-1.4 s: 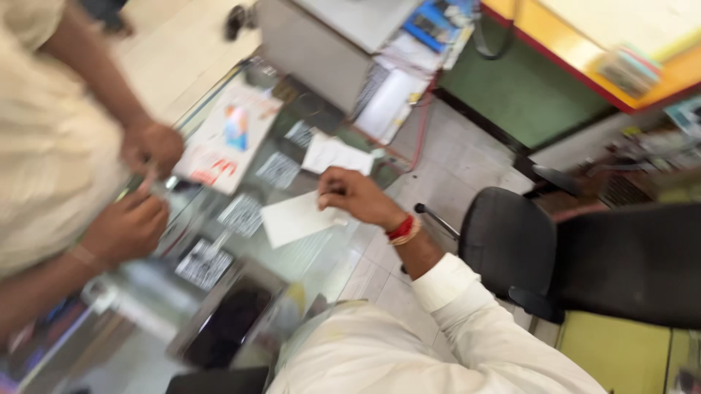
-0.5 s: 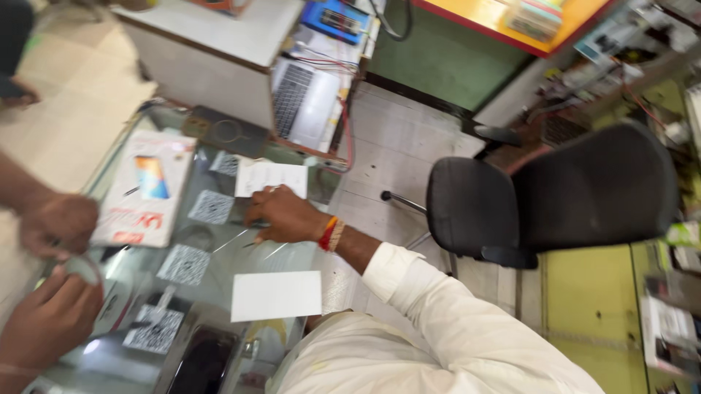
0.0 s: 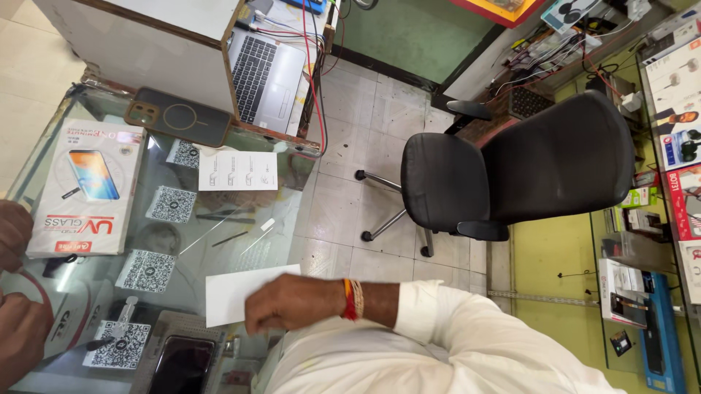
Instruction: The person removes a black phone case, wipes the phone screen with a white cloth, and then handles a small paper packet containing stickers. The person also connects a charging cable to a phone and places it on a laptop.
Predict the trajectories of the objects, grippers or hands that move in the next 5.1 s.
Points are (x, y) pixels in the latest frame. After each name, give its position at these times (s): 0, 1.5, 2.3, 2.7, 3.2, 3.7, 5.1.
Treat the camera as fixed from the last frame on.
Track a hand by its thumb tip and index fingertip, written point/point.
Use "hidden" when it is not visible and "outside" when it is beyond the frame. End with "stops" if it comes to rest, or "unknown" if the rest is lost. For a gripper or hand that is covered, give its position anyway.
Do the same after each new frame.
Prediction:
thin black phone-shaped sheet: hidden (192, 364) (191, 262) (165, 260) (167, 260) (154, 272) (151, 326)
black-screen smartphone: (182, 367) (182, 367) (202, 349) (195, 348) (190, 351) (185, 355) (196, 362)
left hand: (77, 287)/(66, 282) (229, 387)/(212, 385) (223, 373)/(167, 371) (207, 377)/(151, 371) unknown
right hand: (261, 336)/(256, 334) (246, 392)/(265, 368) (199, 296)/(202, 295) (187, 286)/(194, 286) (189, 284)/(194, 283) (183, 291)/(184, 289) (194, 320)/(188, 314)

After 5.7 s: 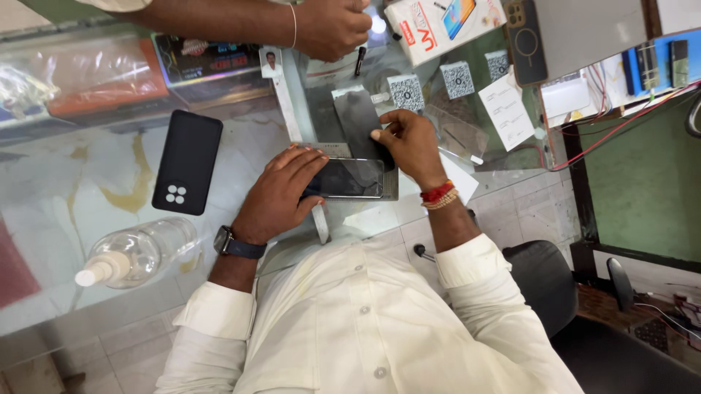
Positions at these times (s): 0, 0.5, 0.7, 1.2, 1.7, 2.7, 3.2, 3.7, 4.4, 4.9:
thin black phone-shaped sheet: (363, 129) (404, 142) (407, 150) (404, 160) (407, 184) (402, 207) (386, 209) (373, 209) (380, 203) (369, 205)
black-screen smartphone: (342, 177) (336, 178) (335, 180) (334, 186) (334, 188) (330, 191) (331, 191) (332, 189) stops
left hand: (323, 203)/(326, 158) (319, 202)/(320, 157) (317, 203)/(320, 160) (317, 206)/(319, 163) (316, 208)/(320, 167) (315, 213)/(317, 172) (315, 212)/(317, 173) (309, 215)/(311, 167) (305, 207)/(308, 162) (306, 206)/(309, 160)
right hand: (371, 131)/(380, 118) (405, 152)/(408, 152) (406, 156)/(410, 159) (400, 169)/(401, 167) (397, 195)/(396, 194) (394, 213)/(392, 212) (376, 215)/(374, 215) (385, 218)/(384, 217) (383, 211)/(383, 207) (369, 214)/(370, 209)

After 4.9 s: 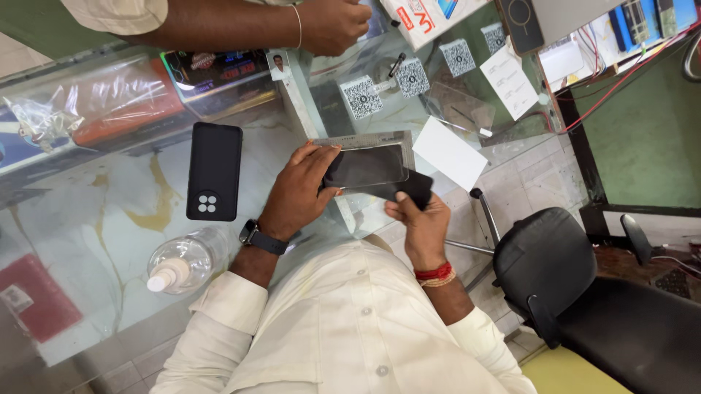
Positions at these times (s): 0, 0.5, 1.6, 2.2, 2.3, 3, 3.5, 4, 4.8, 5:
thin black phone-shaped sheet: (399, 185) (402, 180) (387, 122) (362, 120) (360, 117) (386, 119) (354, 131) (359, 141) (537, 103) (527, 122)
black-screen smartphone: (364, 166) (365, 164) (368, 160) (375, 154) (376, 153) (380, 155) (383, 154) (381, 159) (363, 156) (359, 155)
grey work pad: (365, 159) (365, 159) (367, 160) (374, 153) (376, 153) (379, 154) (383, 155) (381, 159) (392, 136) (392, 136)
clear screen protector: (365, 166) (365, 166) (365, 166) (365, 166) (365, 166) (365, 166) (365, 166) (371, 157) (544, 107) (548, 122)
left hand: (340, 193)/(339, 146) (340, 196)/(337, 143) (346, 193)/(337, 132) (353, 184)/(337, 114) (354, 183)/(339, 114) (353, 182)/(342, 115) (353, 180)/(335, 105) (354, 183)/(335, 107) (355, 183)/(344, 127) (356, 184)/(346, 135)
right hand: (400, 193)/(401, 188) (401, 185)/(401, 183) (388, 120)/(398, 121) (357, 117)/(359, 110) (357, 117)/(365, 113) (388, 118)/(395, 121) (347, 131)/(351, 126) (361, 146)/(355, 121) (540, 103)/(562, 89) (538, 122)/(568, 97)

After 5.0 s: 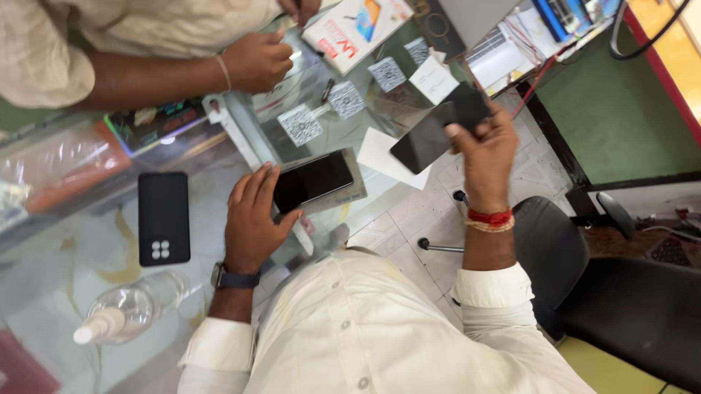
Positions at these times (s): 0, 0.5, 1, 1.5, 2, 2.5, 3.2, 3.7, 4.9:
white rectangular sheet: (389, 160) (389, 160) (389, 160) (389, 160) (389, 160) (389, 160) (389, 160) (389, 160) (412, 142)
thin black phone-shaped sheet: (440, 129) (317, 216) (359, 164) (358, 174) (280, 264) (246, 277) (182, 327) (238, 287) (252, 238)
black-screen smartphone: (312, 182) (338, 168) stops
clear screen protector: (440, 129) (337, 232) (395, 161) (412, 152) (314, 186) (260, 215) (220, 254) hidden hidden
left hand: (297, 211)/(276, 168) (306, 203)/(313, 195) (339, 159)/(345, 158) (330, 172)/(338, 182) (252, 260)/(265, 274) (229, 270)/(230, 254) (155, 325)/(166, 331) (236, 271)/(214, 253) (353, 198)/(331, 147)
right hand: (448, 128)/(469, 102) (319, 217)/(321, 171) (408, 167)/(407, 154) (422, 154)/(423, 146) (317, 173)/(313, 166) (281, 184)/(274, 187) (263, 229)/(238, 233) (292, 207)/(284, 206) (423, 162)/(423, 140)

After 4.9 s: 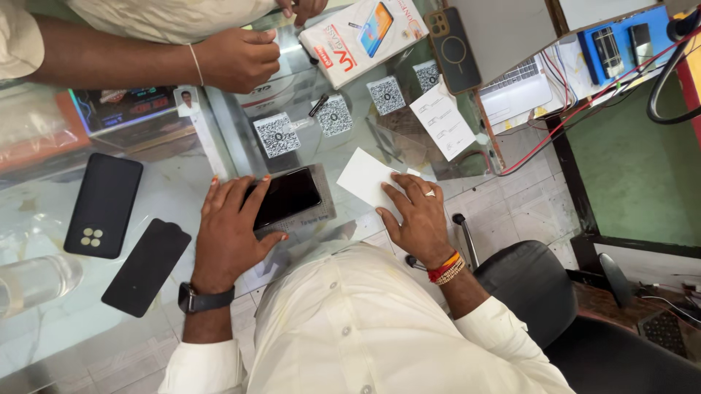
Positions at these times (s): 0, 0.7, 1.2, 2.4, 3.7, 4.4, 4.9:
white rectangular sheet: (375, 184) (386, 182) (382, 211) (386, 215) (382, 143) (323, 162) (292, 204)
clear film with white tab: (392, 148) (392, 148) (392, 148) (398, 150) (454, 266) hidden hidden
left hand: (287, 237)/(269, 177) (302, 243)/(287, 186) (343, 250)/(347, 212) (372, 244)/(378, 208) (367, 168)/(362, 126) (305, 182)/(296, 180) (278, 226)/(264, 213)
right hand: (380, 211)/(385, 186) (396, 197)/(421, 154) (394, 215)/(411, 200) (410, 169)/(433, 144) (480, 244)/(474, 241) (380, 175)/(379, 171) (402, 206)/(409, 210)

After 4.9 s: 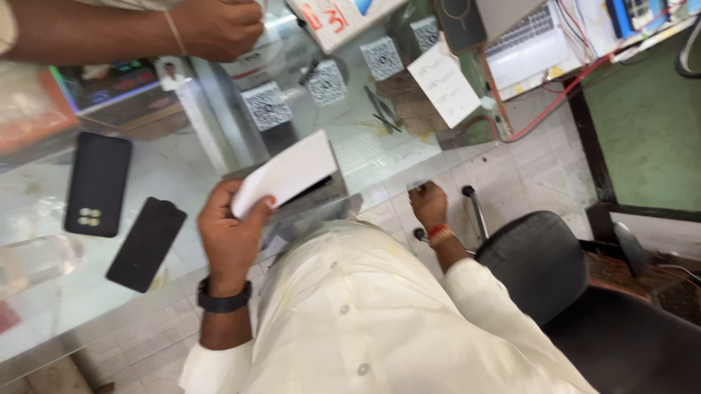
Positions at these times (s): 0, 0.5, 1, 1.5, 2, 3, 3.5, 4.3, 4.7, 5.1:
white rectangular sheet: (286, 175) (355, 231) (523, 141) (444, 92) (387, 93) (396, 82) (434, 99) (441, 112) (440, 116) (437, 230)
left hand: (271, 197)/(256, 184) (326, 244)/(327, 187) (310, 375)/(349, 323) (389, 334)/(423, 278) (319, 207)/(297, 140) (307, 210)/(289, 150) (300, 219)/(271, 159) (309, 245)/(289, 204) (339, 284)/(331, 267) (380, 281)/(372, 270)
right hand: (401, 175)/(409, 179) (379, 246)/(385, 211) (520, 165)/(523, 161) (466, 127)/(450, 112) (427, 104)/(402, 90) (406, 95)/(413, 68) (443, 110)/(460, 104) (444, 121)/(479, 93) (449, 124)/(466, 99) (439, 233)/(447, 224)

